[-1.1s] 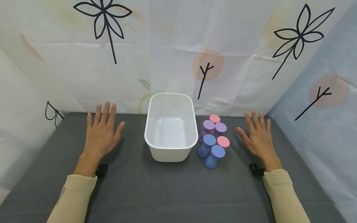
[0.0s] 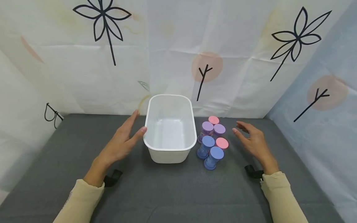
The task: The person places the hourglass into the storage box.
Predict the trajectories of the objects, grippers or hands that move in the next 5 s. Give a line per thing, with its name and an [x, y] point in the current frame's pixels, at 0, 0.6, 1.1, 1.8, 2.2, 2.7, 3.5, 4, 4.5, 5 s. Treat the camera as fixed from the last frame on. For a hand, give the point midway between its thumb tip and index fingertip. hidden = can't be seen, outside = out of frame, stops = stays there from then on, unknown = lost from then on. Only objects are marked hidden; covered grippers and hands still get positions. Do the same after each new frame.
pink hourglass: [219, 147] [219, 147] [219, 147] [220, 148] [225, 145] [236, 139] [206, 110] [176, 96] [163, 102] [161, 107]
left hand: [140, 120] [160, 128] stops
right hand: [236, 127] [231, 130] [225, 140] [221, 145] [228, 142] [241, 135] [209, 104] [175, 86] [160, 93] [158, 99]

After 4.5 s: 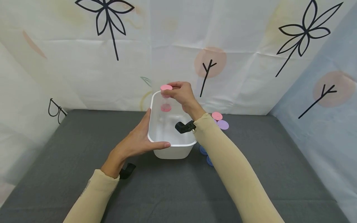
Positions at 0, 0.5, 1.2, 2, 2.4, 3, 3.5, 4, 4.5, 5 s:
pink hourglass: [166, 98] [165, 103] [164, 111] stops
right hand: [163, 89] [161, 95] [161, 104] [163, 108] [163, 104] [164, 93] [180, 91] [209, 112] [226, 135] [226, 144]

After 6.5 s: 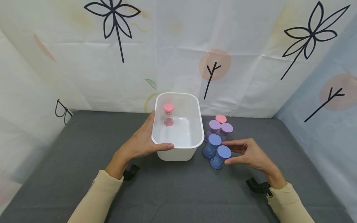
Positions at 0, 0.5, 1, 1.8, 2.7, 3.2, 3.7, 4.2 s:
blue hourglass: [220, 158] [221, 158] [227, 156] [233, 147] [204, 110] [172, 96] [165, 104] [165, 112]
right hand: [224, 154] [224, 154] [231, 150] [240, 141] [209, 100] [173, 85] [163, 93] [161, 101]

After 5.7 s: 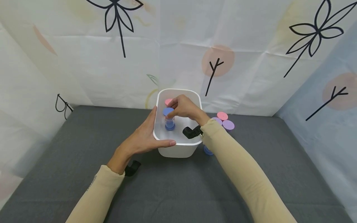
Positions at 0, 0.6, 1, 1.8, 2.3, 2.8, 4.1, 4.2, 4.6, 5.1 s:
blue hourglass: [208, 150] [208, 150] [208, 150] [208, 150] [208, 150] [208, 150] [215, 145] [214, 145] [214, 145] [221, 137]
right hand: [166, 114] [165, 114] [167, 111] [178, 100] [204, 114] [216, 131] [213, 141] [214, 141] [213, 140] [223, 131]

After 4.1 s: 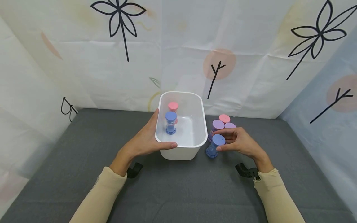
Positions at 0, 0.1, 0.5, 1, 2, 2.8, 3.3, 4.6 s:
blue hourglass: [215, 146] [214, 146] [214, 146] [220, 138] [220, 125] [171, 122] [171, 132] [170, 134]
right hand: [215, 143] [216, 143] [215, 143] [225, 134] [223, 117] [167, 116] [166, 126] [166, 127]

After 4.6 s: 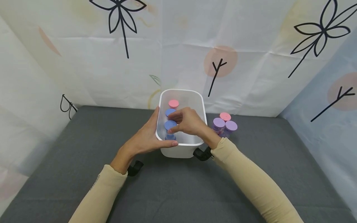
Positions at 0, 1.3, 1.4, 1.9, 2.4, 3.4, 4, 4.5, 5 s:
purple hourglass: [228, 131] [228, 131] [228, 131] [228, 131] [228, 132] [236, 127] [240, 121] [226, 121] [195, 120]
right hand: [167, 125] [222, 118] [226, 118] [233, 122] [229, 127] [240, 121] [249, 112] [237, 114] [200, 116]

